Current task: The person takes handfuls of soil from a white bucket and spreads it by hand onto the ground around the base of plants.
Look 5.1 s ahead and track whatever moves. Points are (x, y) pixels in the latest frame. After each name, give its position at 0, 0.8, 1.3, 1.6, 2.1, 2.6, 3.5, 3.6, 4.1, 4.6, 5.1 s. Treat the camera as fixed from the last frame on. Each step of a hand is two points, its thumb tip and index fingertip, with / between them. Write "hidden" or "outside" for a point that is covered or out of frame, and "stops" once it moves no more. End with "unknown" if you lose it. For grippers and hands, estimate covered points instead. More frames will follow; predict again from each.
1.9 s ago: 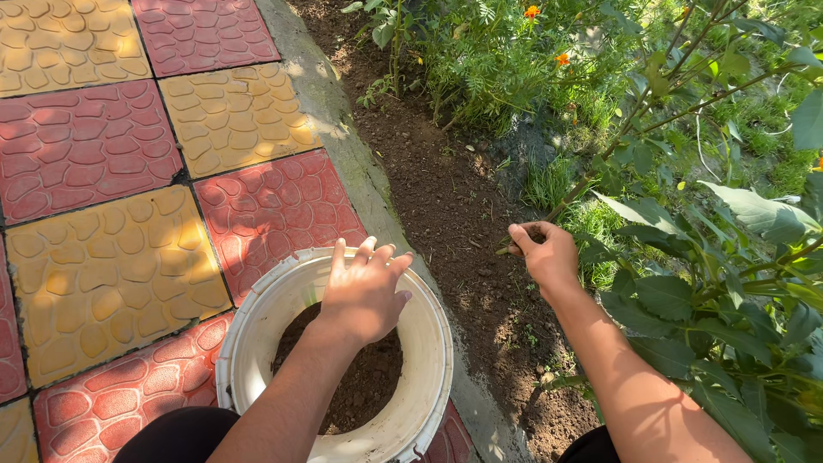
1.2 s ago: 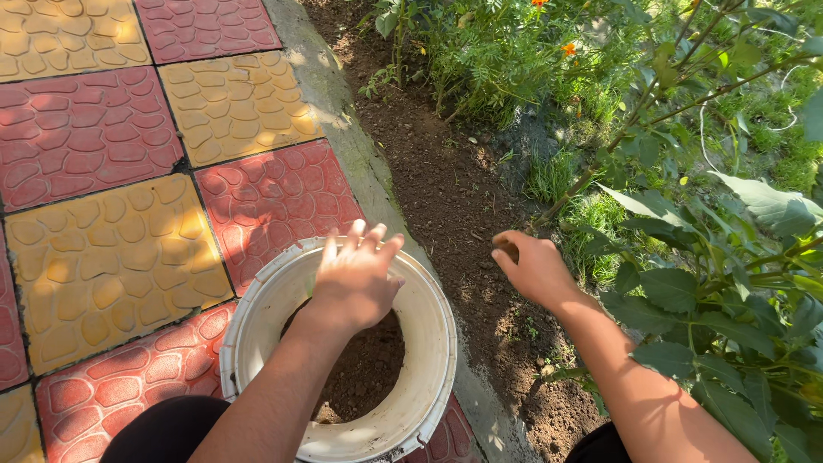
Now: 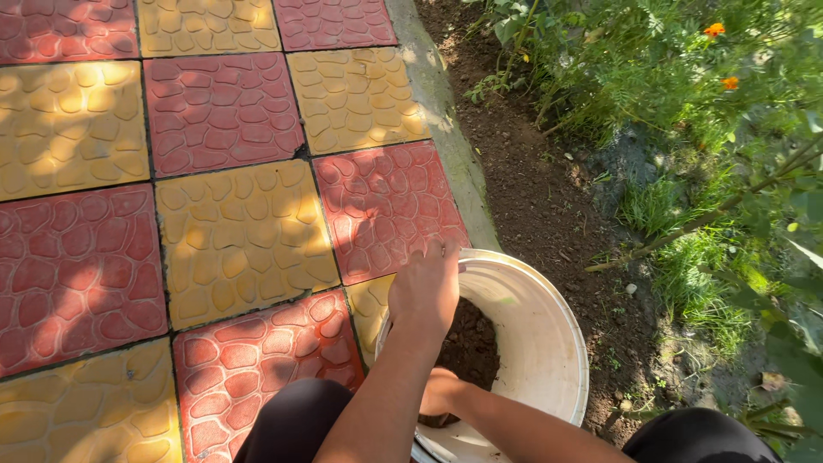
handful of soil: hidden hidden (533, 339) (630, 266) (632, 239) hidden hidden hidden hidden hidden hidden
left hand: (454, 267)/(446, 245) (454, 278)/(442, 266) (524, 271)/(509, 246) (531, 268)/(515, 260) (534, 273)/(515, 267) (539, 276)/(521, 270) (535, 274)/(515, 271) stops
right hand: (412, 450)/(414, 449) (430, 395)/(445, 405) (519, 309)/(514, 320) (627, 239)/(615, 250) (628, 232)/(639, 233) (609, 263)/(614, 263) (610, 264)/(619, 264) (610, 263)/(619, 273) (612, 245)/(599, 241) (613, 243)/(601, 238) (613, 227)/(598, 246)

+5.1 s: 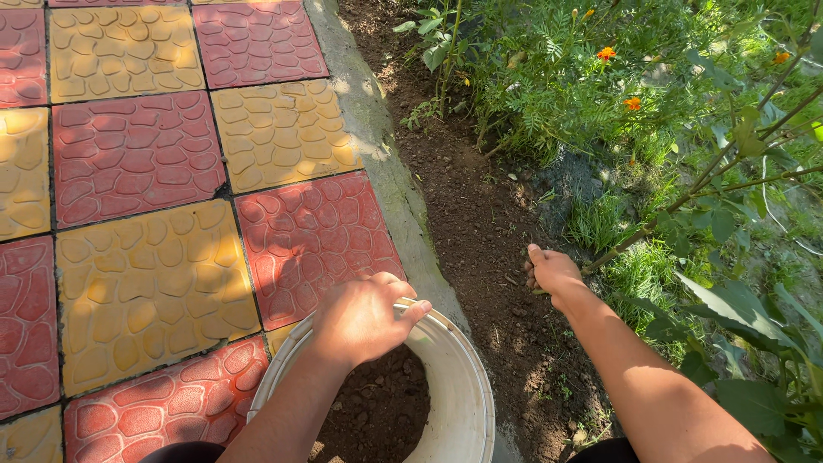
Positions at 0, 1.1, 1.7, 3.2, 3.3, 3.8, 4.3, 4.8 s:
white plastic bucket: (370, 400) (377, 414) (382, 407) (384, 404) (383, 400) (355, 348) (331, 336) (333, 337)
handful of soil: hidden hidden hidden hidden hidden (426, 337) (531, 254) (520, 223)
left hand: (426, 305)/(412, 303) (413, 311)/(399, 299) (398, 297)/(383, 298) (393, 303)/(387, 299) (385, 303)/(384, 303) (345, 255)/(335, 254) (396, 260)/(398, 243) (407, 252)/(404, 239)
right hand: (536, 247)/(526, 266) (402, 417)/(412, 413) (363, 400)/(403, 398) unknown

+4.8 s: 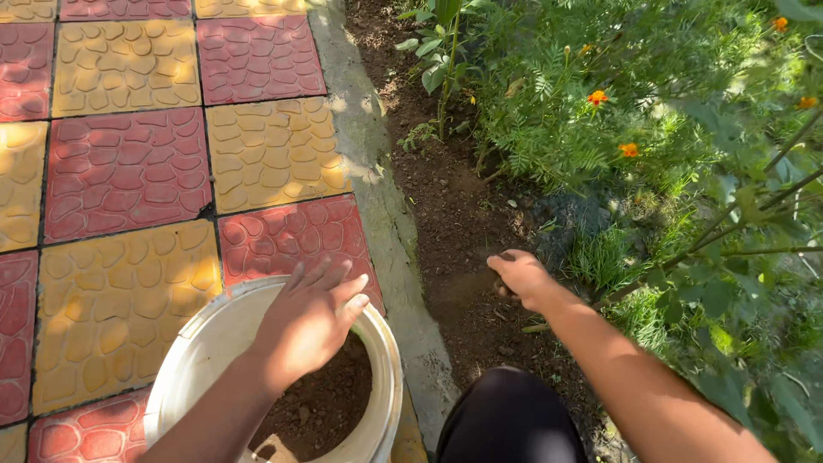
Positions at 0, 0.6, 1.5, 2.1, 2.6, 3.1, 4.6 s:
left hand: (365, 298)/(368, 280) (361, 323)/(368, 280) (365, 320)/(373, 296) (358, 312)/(368, 290) (348, 294)/(343, 262) stops
right hand: (491, 258)/(498, 263) (504, 262)/(517, 256) (521, 308)/(527, 300) (513, 272)/(504, 279) (503, 240)/(498, 246) (504, 225)/(498, 243) (488, 236)/(491, 236)

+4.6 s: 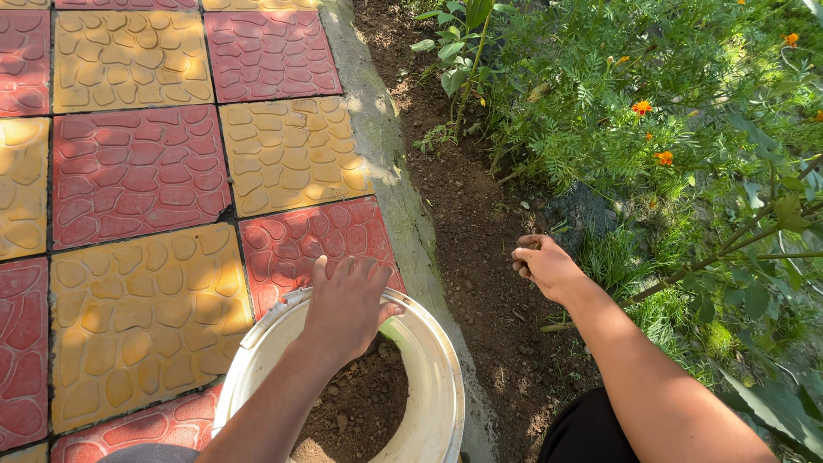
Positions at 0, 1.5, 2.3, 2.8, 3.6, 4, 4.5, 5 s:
white plastic bucket: (338, 391) (354, 406) (351, 403) (356, 394) (304, 309) (291, 308) (283, 309) (283, 309)
handful of soil: hidden hidden hidden hidden (308, 314) (430, 222) (531, 235) (497, 227)
left hand: (397, 305)/(387, 274) (335, 308)/(330, 282) (314, 308)/(321, 294) (304, 301)/(314, 289) (239, 238)/(239, 231) (286, 227)/(276, 202) (398, 253)/(389, 247) (390, 260)/(394, 257)
right hand: (522, 243)/(521, 242) (442, 289)/(433, 281) (292, 454)/(299, 461) (345, 454)/(366, 448) (295, 282)/(294, 295) (419, 190)/(414, 210) (527, 213)/(519, 224) (487, 214)/(491, 222)

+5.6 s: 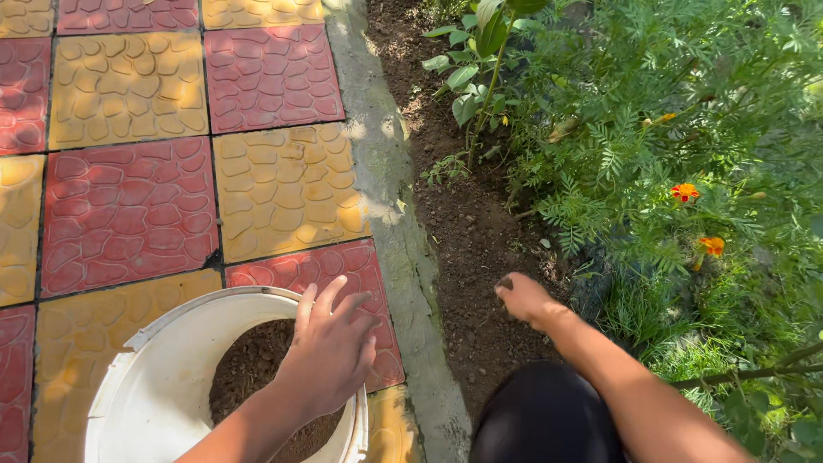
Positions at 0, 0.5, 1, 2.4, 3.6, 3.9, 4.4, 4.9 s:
handful of soil: (505, 284) (533, 278) (524, 268) hidden hidden hidden hidden hidden
left hand: (369, 338)/(376, 324) (344, 340)/(341, 295) (344, 331)/(341, 292) (343, 328)/(339, 291) (343, 331)/(339, 291) (343, 333)/(340, 294) (268, 301)/(275, 273) (261, 284)/(264, 274)
right hand: (498, 288)/(499, 292) (532, 277)/(529, 277) (521, 270)/(527, 269) (517, 255)/(509, 255) (508, 220)/(506, 215) (484, 251)/(490, 234) (303, 361)/(308, 348) (320, 402)/(317, 393)

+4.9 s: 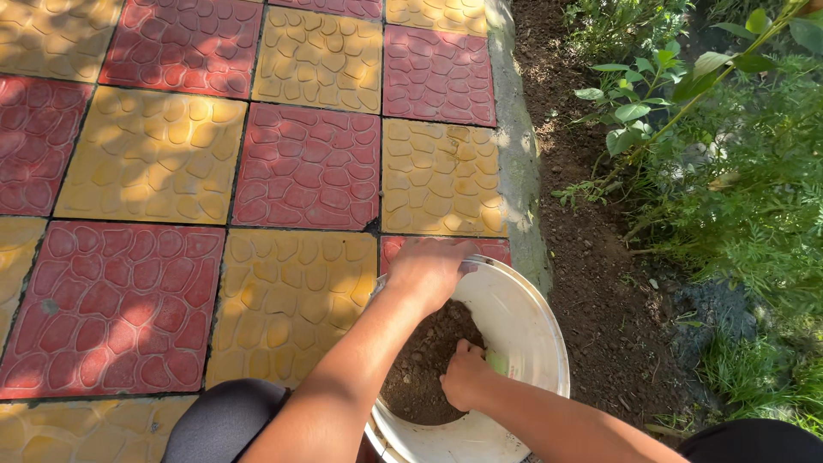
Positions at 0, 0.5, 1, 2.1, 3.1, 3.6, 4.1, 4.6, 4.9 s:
white plastic bucket: (463, 360) (464, 355) (475, 345) (422, 264) (418, 261) (424, 253) (418, 263) (422, 262) (424, 259)
handful of soil: hidden hidden (404, 395) (610, 237) (613, 305) (619, 293) (605, 290) (610, 288) hidden
left hand: (471, 267)/(468, 259) (474, 267)/(464, 257) (460, 261)/(466, 251) (522, 213)/(518, 209) (503, 280)/(516, 272) (528, 243)/(519, 241) (536, 245)/(522, 243) (539, 243)/(527, 242) (542, 240)/(529, 238)
right hand: (456, 387)/(443, 378) (403, 398)/(424, 392) (399, 406)/(418, 402) (595, 204)/(577, 217) (613, 283)/(607, 290) (616, 289)/(620, 297) (603, 292)/(601, 290) (609, 282)/(608, 286) (622, 239)/(628, 248)

